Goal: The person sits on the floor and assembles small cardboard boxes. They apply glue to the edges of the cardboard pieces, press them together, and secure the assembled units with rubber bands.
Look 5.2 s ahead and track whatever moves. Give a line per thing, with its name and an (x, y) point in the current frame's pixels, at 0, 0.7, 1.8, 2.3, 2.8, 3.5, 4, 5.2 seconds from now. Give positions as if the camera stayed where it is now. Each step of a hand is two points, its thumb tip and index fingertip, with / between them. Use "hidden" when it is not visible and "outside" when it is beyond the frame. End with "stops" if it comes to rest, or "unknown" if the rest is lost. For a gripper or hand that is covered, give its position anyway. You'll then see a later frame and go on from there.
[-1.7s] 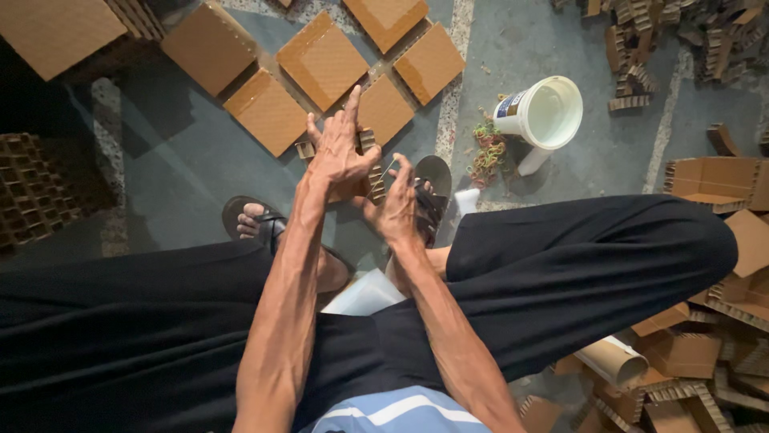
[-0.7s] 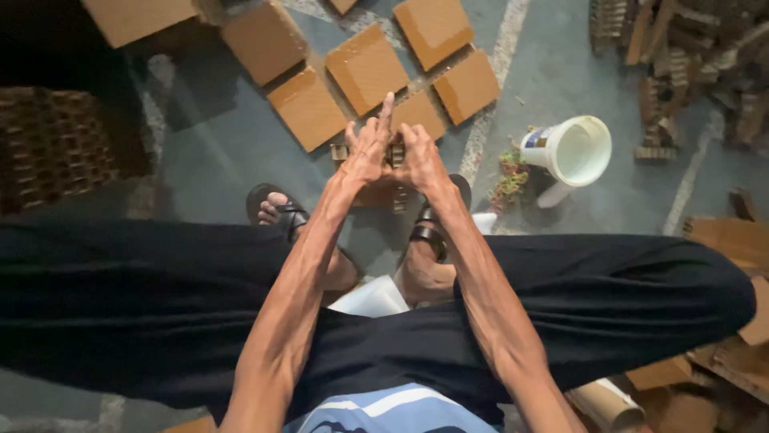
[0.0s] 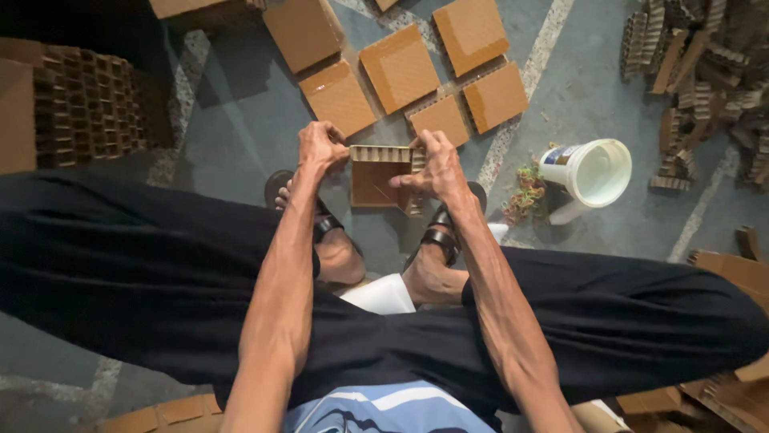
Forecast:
cardboard corner box with rubber band: (382, 176) (407, 168) (409, 174) (419, 149) (414, 214) (413, 225) (421, 219) (405, 192)
left hand: (348, 145)/(339, 138) (422, 166)/(398, 116) (417, 165)/(404, 111) (410, 154)/(401, 139) (390, 167)/(394, 152) (399, 202)/(382, 180) (408, 195)/(393, 169) (380, 172)/(362, 143)
right hand: (394, 184)/(416, 147) (414, 164)/(433, 117) (403, 196)/(433, 171) (398, 203)/(451, 150) (411, 270)/(510, 174) (399, 293)/(501, 193) (398, 293)/(515, 196) (399, 318)/(512, 232)

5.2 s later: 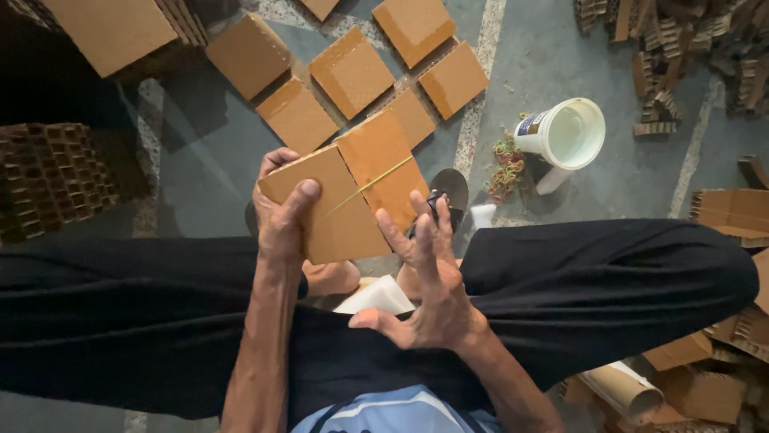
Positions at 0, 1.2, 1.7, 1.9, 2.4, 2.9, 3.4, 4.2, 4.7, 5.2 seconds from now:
cardboard corner box with rubber band: (346, 195) (364, 220) (365, 224) (360, 221) (360, 214) (355, 212) stops
left hand: (312, 182)/(295, 158) (359, 199)/(330, 167) (365, 204)/(333, 172) (362, 204)/(328, 171) (360, 196)/(328, 168) (344, 192)/(312, 165) (351, 191)/(316, 165) (358, 189)/(326, 162) (344, 183)/(318, 154) (353, 186)/(325, 156)
right hand: (356, 321)/(431, 215) (558, 238)/(496, 84) (530, 232)/(471, 96) (522, 232)/(460, 97) (497, 218)/(446, 89) (467, 190)/(411, 75) (474, 200)/(417, 84) (494, 203)/(431, 88) (519, 209)/(465, 92) (496, 262)/(452, 131)

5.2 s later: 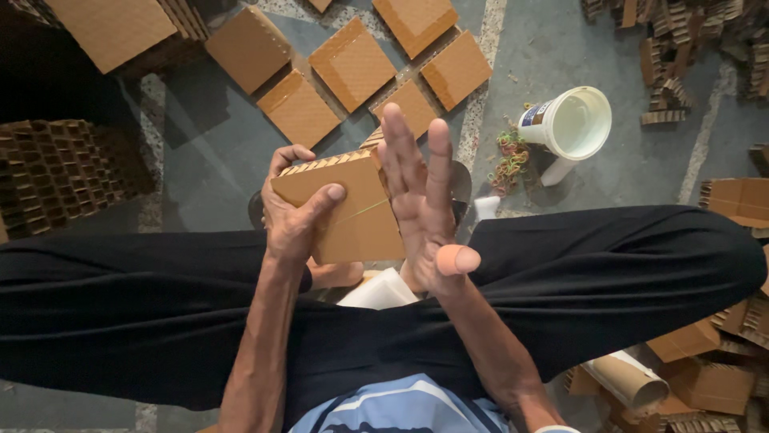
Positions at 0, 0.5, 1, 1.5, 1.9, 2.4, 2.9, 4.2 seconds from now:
cardboard corner box with rubber band: (346, 207) (363, 209) (360, 214) (367, 221) (357, 189) (357, 151) hidden hidden
glued honeycomb cardboard square: (352, 64) (352, 64) (352, 64) (352, 64) (352, 64) (352, 64) (352, 64) (306, 103)
glued honeycomb cardboard square: (298, 109) (298, 109) (298, 109) (298, 109) (298, 109) (298, 109) (298, 109) (278, 128)
left hand: (340, 186)/(312, 156) (347, 194)/(325, 157) (353, 195)/(329, 157) (366, 201)/(341, 162) (308, 173)/(308, 149) (301, 169)/(324, 152) (260, 123)/(247, 138) (297, 160)/(271, 155)
right hand: (481, 264)/(437, 130) (544, 218)/(505, 71) (516, 200)/(461, 76) (517, 191)/(470, 45) (591, 156)/(558, 74) (365, 204)/(419, 148) (574, 192)/(567, 185) (307, 120)/(313, 99)

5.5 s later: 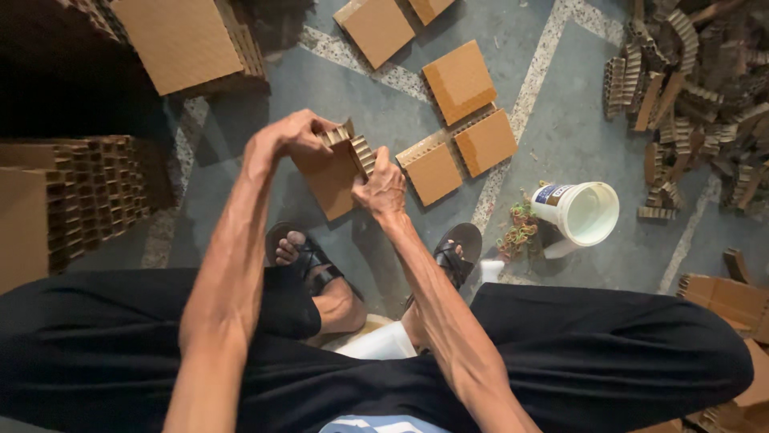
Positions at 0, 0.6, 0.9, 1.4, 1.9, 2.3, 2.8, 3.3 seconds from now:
glued honeycomb cardboard square: (335, 136) (344, 151) (346, 143) (342, 148) (348, 155) (347, 144) (354, 144) (348, 145)
left hand: (327, 152)/(340, 132) (340, 163)/(356, 132) (349, 154)/(357, 124) (356, 153)/(358, 132) (361, 153)/(359, 135) (359, 157)/(350, 130) stops
right hand: (361, 171)/(374, 158) (360, 171)/(377, 155) (360, 169)/(378, 152) (355, 171)/(374, 154) (349, 170)/(370, 158) (376, 184)/(394, 153) (497, 194)/(503, 191) (493, 188)/(492, 188)

